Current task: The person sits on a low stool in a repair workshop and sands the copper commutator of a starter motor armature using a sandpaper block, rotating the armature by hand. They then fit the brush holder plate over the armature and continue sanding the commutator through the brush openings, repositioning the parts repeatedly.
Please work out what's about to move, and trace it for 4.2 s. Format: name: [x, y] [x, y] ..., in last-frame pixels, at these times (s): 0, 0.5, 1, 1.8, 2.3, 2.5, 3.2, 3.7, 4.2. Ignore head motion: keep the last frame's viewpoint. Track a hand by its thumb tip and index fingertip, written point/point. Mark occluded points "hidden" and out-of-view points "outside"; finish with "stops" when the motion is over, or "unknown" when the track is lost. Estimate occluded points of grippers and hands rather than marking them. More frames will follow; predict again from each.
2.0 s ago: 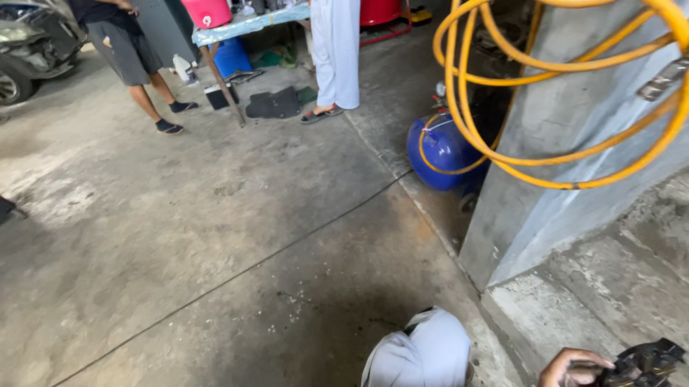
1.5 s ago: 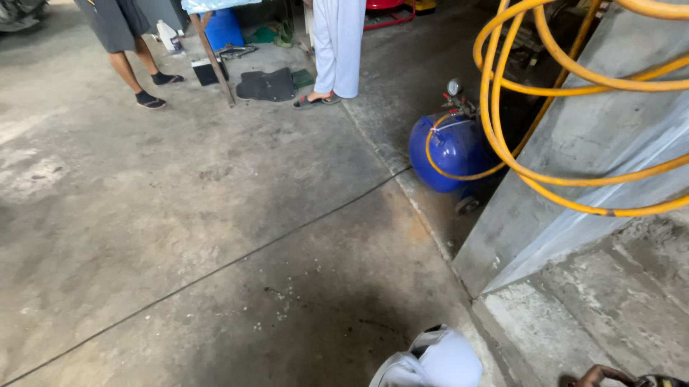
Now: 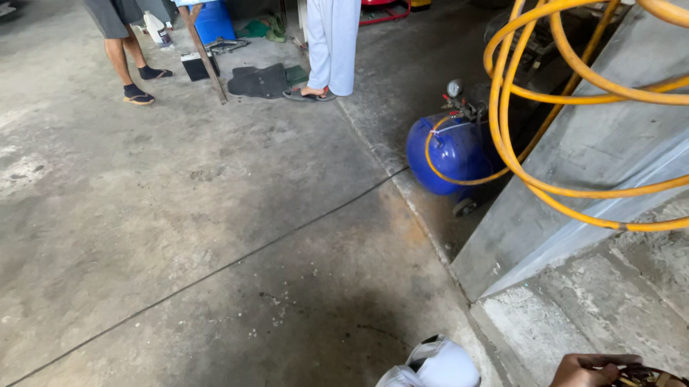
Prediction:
round black brush holder plate with connector: [646, 378] [645, 370] [643, 371] outside outside outside outside outside outside
left hand: [625, 358]/[641, 352] [633, 357]/[646, 355] [628, 349]/[639, 352] outside outside outside outside/[588, 383] outside/[593, 385] outside
right hand: [624, 358]/[638, 354] [627, 356]/[644, 350] [626, 357]/[639, 348] outside outside outside outside outside outside

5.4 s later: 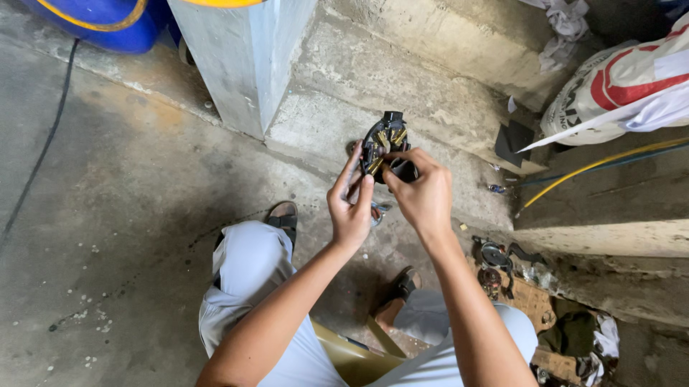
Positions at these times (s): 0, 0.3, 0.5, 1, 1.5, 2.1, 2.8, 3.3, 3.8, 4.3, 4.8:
round black brush holder plate with connector: [384, 148] [382, 147] [383, 145] [391, 146] [384, 144] [399, 155] [391, 176] [381, 179] [388, 178] [373, 193] [382, 224]
folded dark sandpaper: [404, 170] [396, 176] [398, 175] [414, 166] [402, 173] [457, 167] [432, 196] [421, 199] [428, 197] [415, 218] [422, 235]
left hand: [369, 177]/[357, 146] [367, 178]/[356, 147] [365, 174]/[354, 143] [371, 174]/[361, 142] [370, 175]/[360, 144] [373, 170]/[366, 141] [384, 182]/[374, 149] [366, 181]/[361, 152] [377, 182]/[369, 151] [359, 193]/[367, 163] [384, 213]/[383, 198]
right hand: [387, 169]/[390, 156] [383, 172]/[387, 154] [382, 168]/[386, 154] [390, 167]/[393, 158] [386, 170]/[390, 152] [426, 150]/[440, 129] [409, 185]/[419, 169] [398, 190]/[409, 172] [402, 187]/[412, 168] [395, 199]/[401, 185] [403, 230]/[416, 203]

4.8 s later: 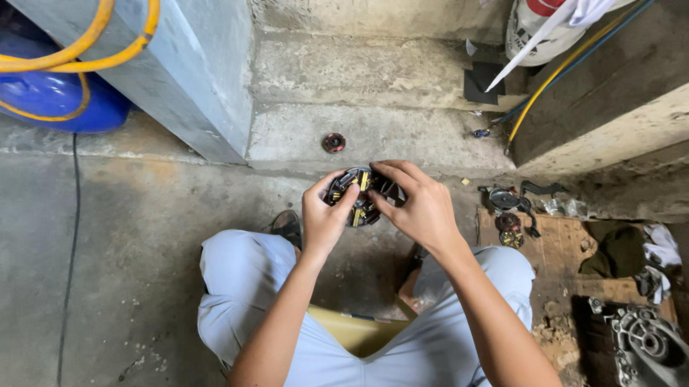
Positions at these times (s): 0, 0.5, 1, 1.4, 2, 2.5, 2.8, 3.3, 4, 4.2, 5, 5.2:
round black brush holder plate with connector: [355, 197] [353, 201] [338, 202] [340, 198] [337, 203] [326, 202] [344, 198] [368, 197] [353, 200] [354, 201] [359, 197] [359, 197]
folded dark sandpaper: [392, 193] [401, 204] [405, 229] [364, 221] [349, 219] [341, 219] [359, 209] [417, 219] [371, 242] [374, 236] [494, 257] [485, 277]
left hand: [356, 186]/[353, 174] [354, 191]/[350, 177] [345, 200]/[338, 172] [340, 201]/[335, 178] [331, 206]/[327, 183] [320, 203]/[321, 183] [344, 196]/[344, 179] [378, 197]/[373, 184] [354, 196]/[345, 180] [351, 191]/[335, 181] [513, 245]/[533, 238] [507, 249]/[522, 240]
right hand: [373, 195]/[375, 166] [381, 202]/[384, 184] [392, 214]/[392, 203] [343, 212]/[347, 203] [336, 217]/[345, 199] [328, 219]/[337, 205] [345, 206]/[356, 193] [412, 221]/[416, 215] [373, 246]/[377, 240] [374, 242]/[377, 235] [480, 240]/[489, 233] [471, 258]/[482, 256]

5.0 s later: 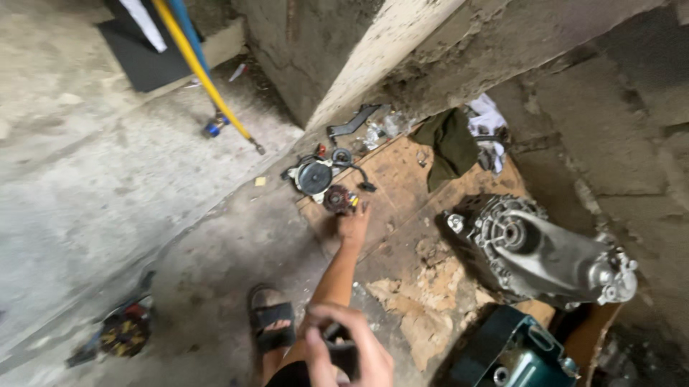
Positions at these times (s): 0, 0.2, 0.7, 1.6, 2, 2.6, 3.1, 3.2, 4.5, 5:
round brush holder plate with brass guides: [352, 203] [353, 204] [350, 219] [303, 268] outside outside outside outside outside outside
folded dark sandpaper: [340, 349] [349, 361] [279, 360] [383, 244] [356, 375] outside outside outside outside outside
left hand: [364, 203]/[377, 181] [362, 204]/[369, 182] [367, 226]/[372, 214] [313, 242]/[299, 222] [239, 386]/[238, 363] outside outside outside outside outside
right hand: [312, 331]/[316, 313] [320, 340]/[331, 324] [261, 343]/[267, 335] [352, 230]/[356, 201] [322, 360]/[323, 327] outside outside outside outside outside

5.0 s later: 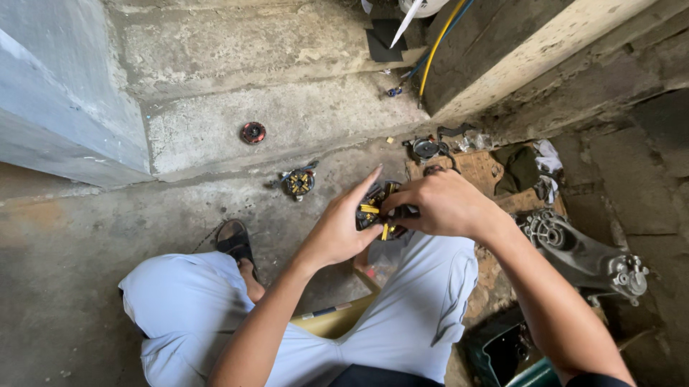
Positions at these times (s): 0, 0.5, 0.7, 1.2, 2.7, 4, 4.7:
round brush holder plate with brass guides: [381, 213] [386, 217] [384, 216] [378, 208] [283, 236] [293, 229] [292, 222]
folded dark sandpaper: [406, 211] [405, 209] [405, 205] [401, 197] [432, 229] [420, 207] [426, 208]
left hand: [380, 229]/[377, 165] [382, 236]/[384, 169] [384, 235]/[384, 167] [378, 223]/[375, 161] [284, 245]/[281, 213] [296, 234]/[290, 203] [297, 227]/[292, 197]
right hand: [399, 228]/[388, 212] [403, 226]/[389, 212] [402, 222]/[387, 208] [400, 215]/[382, 197] [448, 197]/[444, 202] [427, 190]/[430, 194] [429, 190]/[435, 195]

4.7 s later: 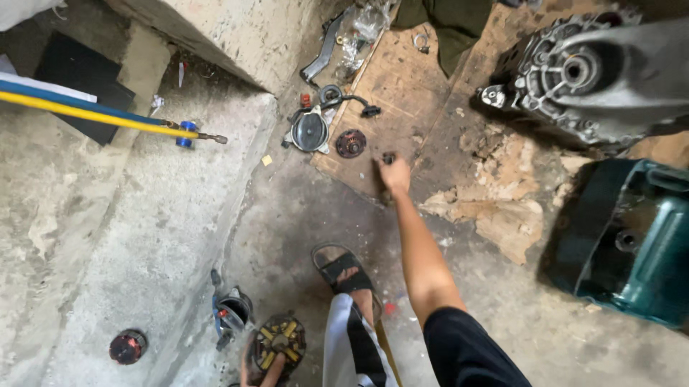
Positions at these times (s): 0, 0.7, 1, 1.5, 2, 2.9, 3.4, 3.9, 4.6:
round brush holder plate with brass guides: [278, 343] outside outside outside outside [279, 287] outside outside outside
folded dark sandpaper: [386, 170] [450, 230] [393, 362] outside outside [458, 336] [429, 329] [480, 295] outside
yellow plastic container stool: outside outside outside outside outside [462, 364] outside stops
left hand: [286, 344]/[253, 314] outside/[233, 364] outside outside outside [292, 304]/[244, 277] outside/[277, 365] outside outside
right hand: [371, 149]/[383, 141] [451, 227]/[427, 191] [396, 367]/[360, 320] outside/[317, 378] outside [412, 337]/[412, 326] [426, 301]/[390, 288] [502, 301]/[449, 262] outside

